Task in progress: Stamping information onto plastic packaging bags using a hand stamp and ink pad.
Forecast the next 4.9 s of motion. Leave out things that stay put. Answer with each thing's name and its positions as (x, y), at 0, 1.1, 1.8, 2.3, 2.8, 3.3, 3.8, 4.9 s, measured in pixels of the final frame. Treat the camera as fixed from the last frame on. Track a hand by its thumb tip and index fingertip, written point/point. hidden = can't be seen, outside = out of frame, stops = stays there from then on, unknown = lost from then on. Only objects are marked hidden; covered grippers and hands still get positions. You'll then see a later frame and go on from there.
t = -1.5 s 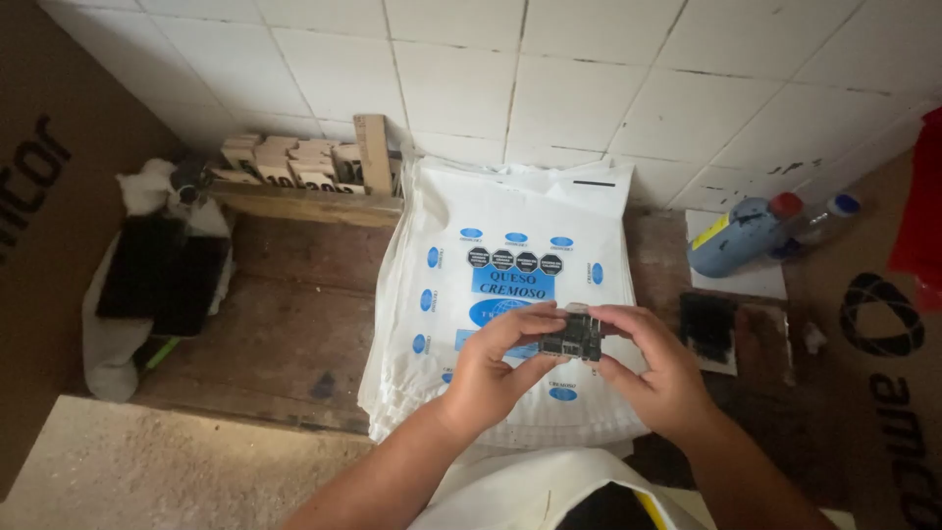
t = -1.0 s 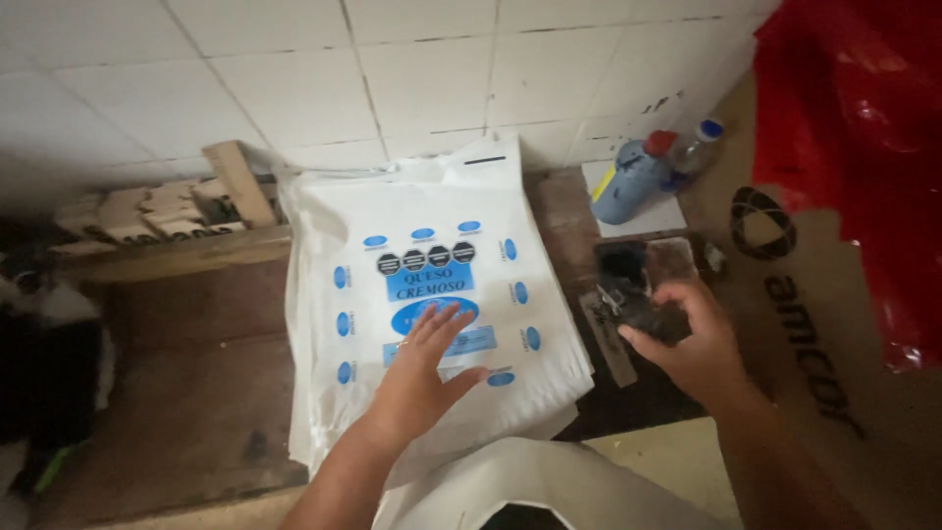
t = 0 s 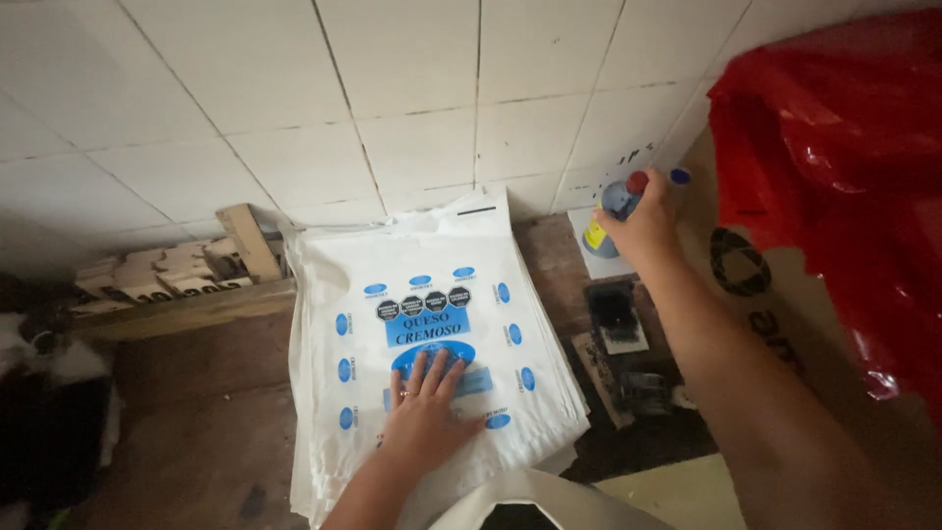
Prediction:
ink bottle with yellow label: (611, 218) (530, 316) (531, 348) (534, 336) (494, 408) (520, 332) (533, 337) (518, 337)
red bottle cap with applicator: (637, 183) (571, 291) hidden hidden hidden hidden (577, 315) (629, 275)
left hand: (488, 420)/(462, 359) (554, 348)/(514, 275) (560, 393)/(539, 311) (539, 371)/(517, 299) (500, 443)/(544, 387) (522, 360)/(511, 293) (552, 377)/(525, 297) (542, 375)/(505, 304)
right hand: (596, 213)/(649, 170) (554, 292)/(574, 274) (553, 320)/(567, 320) (549, 286)/(571, 307) (535, 372)/(542, 359) (552, 318)/(567, 310) (564, 340)/(568, 292) (626, 295)/(617, 268)

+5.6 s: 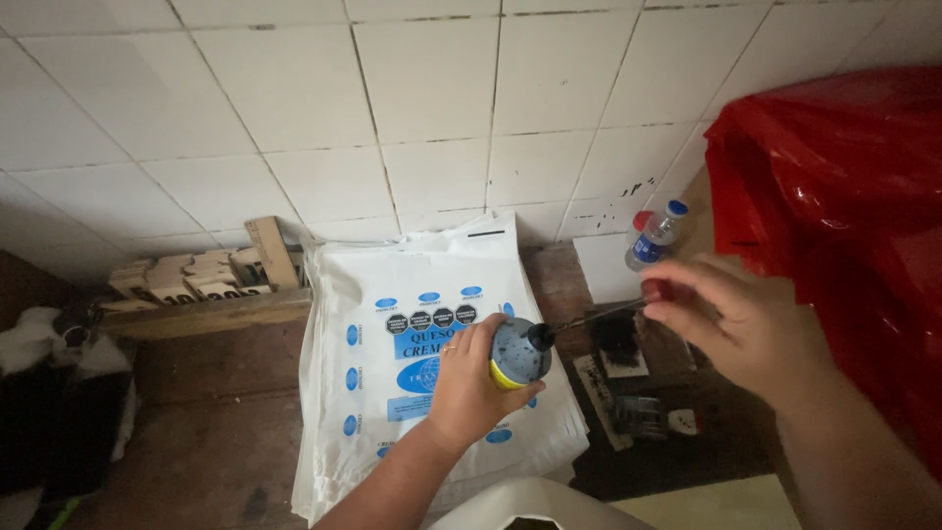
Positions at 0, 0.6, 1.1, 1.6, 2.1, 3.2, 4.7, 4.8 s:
ink bottle with yellow label: (518, 355) (534, 356) (541, 359) (538, 359) (538, 357) (535, 357) (502, 351) (501, 351)
red bottle cap with applicator: (655, 291) (703, 306) (672, 319) (689, 320) (713, 312) (702, 325) (698, 312) (685, 316)
left hand: (541, 391)/(506, 321) (557, 395)/(526, 319) (562, 401)/(531, 322) (562, 399)/(529, 324) (559, 398)/(528, 324) (556, 395)/(523, 321) (526, 384)/(478, 316) (526, 387)/(478, 317)
right hand: (654, 315)/(649, 275) (711, 329)/(692, 288) (676, 334)/(658, 302) (698, 335)/(677, 298) (720, 329)/(699, 290) (707, 342)/(690, 307) (691, 325)/(691, 300) (681, 329)/(680, 305)

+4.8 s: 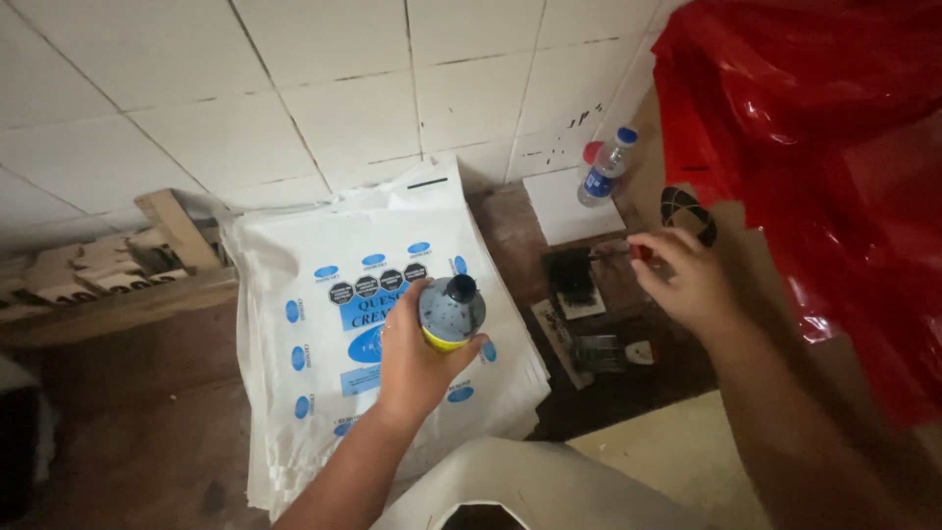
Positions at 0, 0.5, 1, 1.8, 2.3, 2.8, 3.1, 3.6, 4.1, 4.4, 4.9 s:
ink bottle with yellow label: (450, 312) (454, 314) (452, 313) (457, 318) (459, 320) (463, 323) (463, 323) (473, 327) (480, 331) stops
red bottle cap with applicator: (639, 252) (626, 253) (632, 247) (621, 255) (619, 255) (603, 257) (633, 248) (631, 276) (518, 311) (515, 318) (525, 314)
left hand: (480, 346)/(422, 279) (485, 349)/(426, 281) (483, 347)/(426, 279) (486, 351)/(428, 281) (486, 355)/(433, 285) (493, 360)/(439, 288) (492, 361)/(438, 289) (501, 359)/(457, 296) (499, 359)/(465, 297) (501, 362)/(469, 298) (485, 361)/(470, 296)
right hand: (635, 265)/(633, 240) (622, 264)/(615, 242) (632, 254)/(624, 233) (619, 264)/(608, 245) (619, 262)/(609, 243) (604, 265)/(595, 247) (631, 257)/(625, 238) (625, 298)/(620, 252) (531, 324)/(500, 304) (527, 329)/(497, 310) (514, 321)/(534, 317)

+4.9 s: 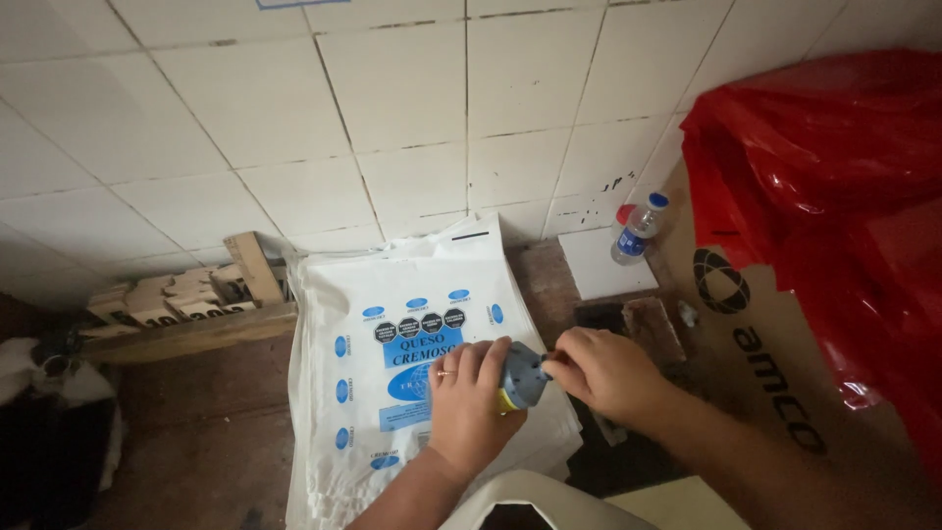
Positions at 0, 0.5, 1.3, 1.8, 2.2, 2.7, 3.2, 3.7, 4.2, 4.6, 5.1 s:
hand stamp with red knob: (641, 413) (641, 413) (641, 413) (641, 413) (641, 413) (641, 413) (642, 403) (624, 306) (610, 309) (610, 306) (614, 391)
ink bottle with yellow label: (520, 377) (520, 377) (524, 385) (525, 371) (592, 261) (601, 242) stops
red bottle cap with applicator: (558, 362) (559, 368) (559, 374) (558, 351) (609, 235) (622, 208) stops
left hand: (517, 406)/(506, 341) (515, 401)/(510, 341) (522, 414)/(513, 347) (550, 413)/(509, 333) (500, 438)/(481, 385) stops
right hand: (547, 368)/(567, 365) (563, 386)/(550, 361) (548, 401)/(546, 356) (539, 364)/(551, 360) (590, 244)/(622, 231) (623, 311)/(640, 317) (664, 423)/(660, 395) (631, 310)/(638, 281) (612, 315)/(619, 287) (615, 310)/(621, 284) (605, 400)/(622, 383)

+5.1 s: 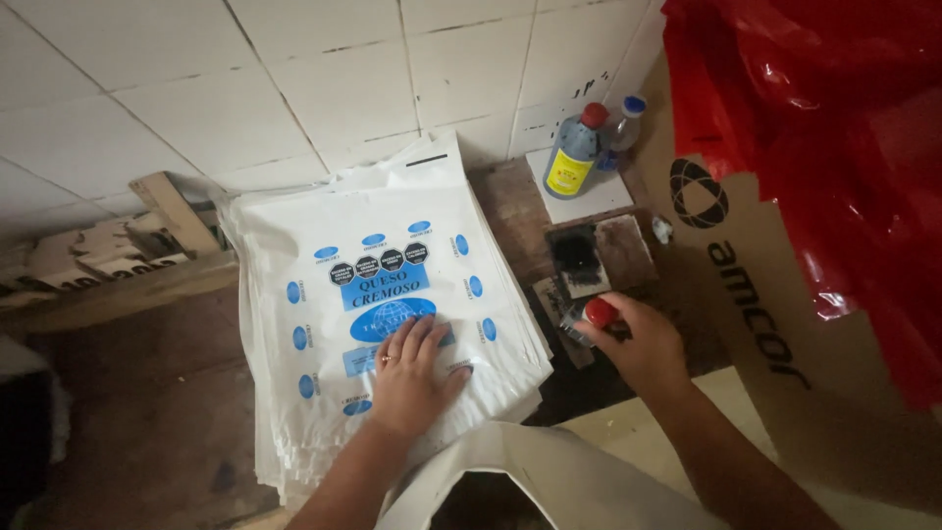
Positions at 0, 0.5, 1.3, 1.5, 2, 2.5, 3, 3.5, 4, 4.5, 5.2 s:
hand stamp with red knob: (587, 317) (587, 323) (464, 304) (456, 304) (418, 322) (402, 336) (444, 314) (513, 340) (439, 345) (487, 300) (447, 358)
left hand: (466, 369)/(445, 327) (439, 378)/(438, 358) (448, 424)/(430, 367) (439, 425)/(426, 373) (427, 425)/(420, 376) (421, 430)/(417, 377) (411, 417)/(415, 378) (377, 385)/(388, 388) (346, 362)/(345, 344) (377, 412)/(387, 390) (347, 362)/(352, 359)
right hand: (577, 327)/(595, 308) (582, 331)/(603, 304) (494, 277)/(492, 283) (488, 276)/(486, 280) (429, 327)/(428, 282) (410, 343)/(410, 305) (476, 314)/(491, 282) (556, 339)/(565, 308) (446, 362)/(448, 323) (519, 302)/(528, 263) (454, 378)/(460, 344)

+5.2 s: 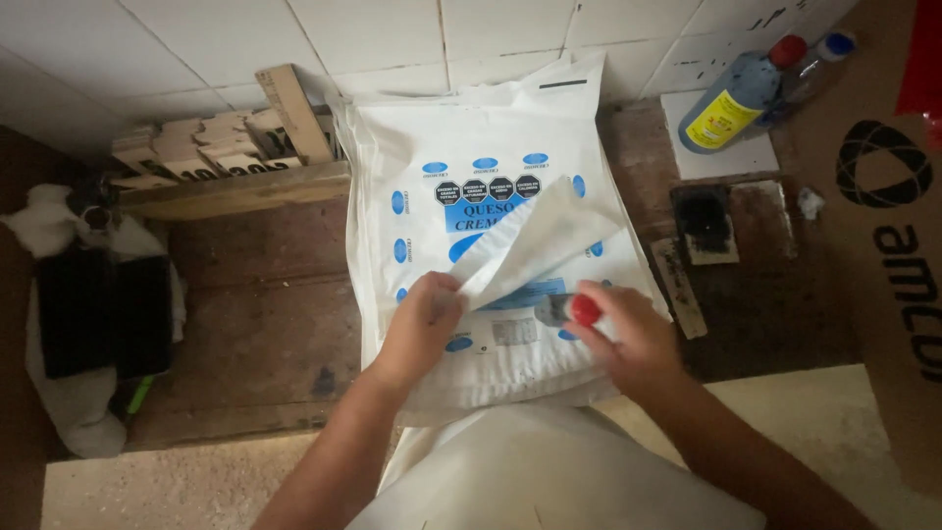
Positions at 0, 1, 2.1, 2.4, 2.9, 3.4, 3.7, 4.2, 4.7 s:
hand stamp with red knob: (568, 309) (601, 313) (818, 258) (823, 257) (755, 187) (733, 183) (641, 248) (557, 300) (675, 278)
bunch of white printed plastic bags: (497, 234) (497, 232) (506, 241) (509, 231) (503, 164) (483, 173) stops
left hand: (457, 296)/(458, 294) (458, 291)/(456, 290) (496, 350)/(498, 347) (490, 293)/(488, 297) (467, 171)/(473, 131) (460, 330)/(470, 305) (472, 367)/(481, 333) (470, 362)/(479, 326) (456, 356)/(471, 338)
right hand: (571, 331)/(580, 296) (606, 341)/(622, 295) (878, 266)/(900, 238) (879, 263)/(908, 245) (764, 192)/(790, 157) (740, 186)/(761, 152) (667, 250)/(683, 211) (557, 313)/(564, 280) (709, 287)/(728, 243)

